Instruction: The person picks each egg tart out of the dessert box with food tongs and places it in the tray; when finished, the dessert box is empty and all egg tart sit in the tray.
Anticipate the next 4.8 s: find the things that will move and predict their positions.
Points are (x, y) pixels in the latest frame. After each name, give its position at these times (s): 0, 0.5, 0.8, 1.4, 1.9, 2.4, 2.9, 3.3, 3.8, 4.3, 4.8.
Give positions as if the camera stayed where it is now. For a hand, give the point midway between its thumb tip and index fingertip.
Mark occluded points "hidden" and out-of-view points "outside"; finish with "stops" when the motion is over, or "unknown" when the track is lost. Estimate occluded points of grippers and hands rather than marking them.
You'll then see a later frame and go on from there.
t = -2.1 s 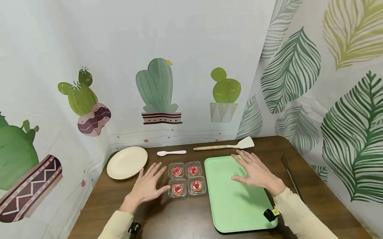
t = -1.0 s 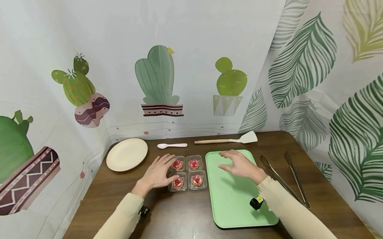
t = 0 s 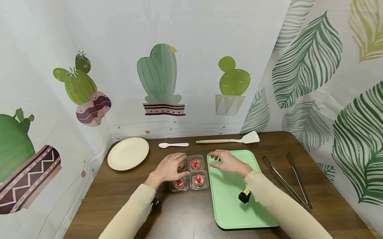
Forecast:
right hand: (209, 160) (205, 158) (204, 158) (202, 157) (202, 158) (203, 157) (202, 156) (200, 156) (201, 155) (202, 153) (204, 151)

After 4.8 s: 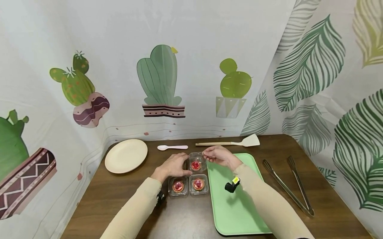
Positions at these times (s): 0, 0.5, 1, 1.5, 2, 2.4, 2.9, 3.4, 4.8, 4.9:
clear plastic dessert box lid: (197, 161) (196, 161) (197, 162) (197, 162) (198, 162) (197, 163) (196, 163) (197, 164) (200, 192) (200, 195)
left hand: (191, 165) (193, 166) (193, 165) (192, 165) (193, 162) (195, 161) (196, 164) (197, 164) (197, 193) (198, 196)
right hand: (203, 154) (204, 155) (206, 160) (206, 170) (207, 170) (207, 172) (206, 170) (206, 161) (204, 192) (204, 196)

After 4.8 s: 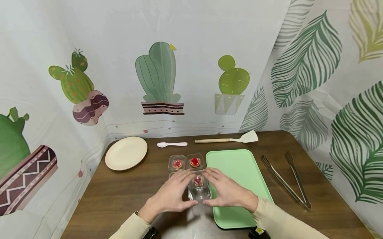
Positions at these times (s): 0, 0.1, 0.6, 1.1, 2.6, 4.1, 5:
clear plastic dessert box lid: (199, 188) (199, 191) (201, 199) (201, 201) stops
left hand: (197, 188) (197, 191) (198, 199) (198, 200) (190, 183) (178, 160) (178, 162)
right hand: (203, 188) (204, 191) (204, 198) (204, 200) (198, 179) (186, 156) (184, 157)

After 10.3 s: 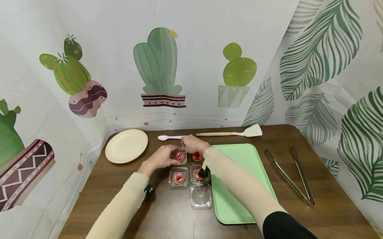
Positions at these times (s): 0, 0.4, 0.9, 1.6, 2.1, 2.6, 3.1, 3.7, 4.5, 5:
clear plastic dessert box lid: (179, 155) (179, 155) (179, 155) (179, 155) (179, 155) (179, 156) (179, 156) (179, 155) (180, 152) (181, 147)
right hand: (184, 149) (184, 149) (185, 150) (183, 150) (182, 149) (183, 150) (183, 151) (183, 148) (185, 143) (190, 142)

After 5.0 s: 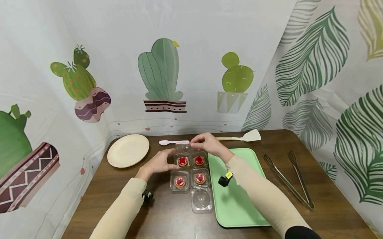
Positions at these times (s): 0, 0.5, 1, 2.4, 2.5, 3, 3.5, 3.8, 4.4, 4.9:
clear plastic dessert box lid: (183, 150) (185, 153) (186, 157) (189, 159) (189, 159) (186, 165) (180, 187) (180, 196) (180, 201) (180, 202)
left hand: (178, 159) (178, 160) (178, 161) (187, 160) (187, 160) (183, 165) (177, 188) (175, 196) (175, 199) (176, 199)
right hand: (191, 146) (194, 157) (195, 165) (200, 154) (199, 156) (192, 164) (187, 188) (185, 196) (186, 200) (186, 200)

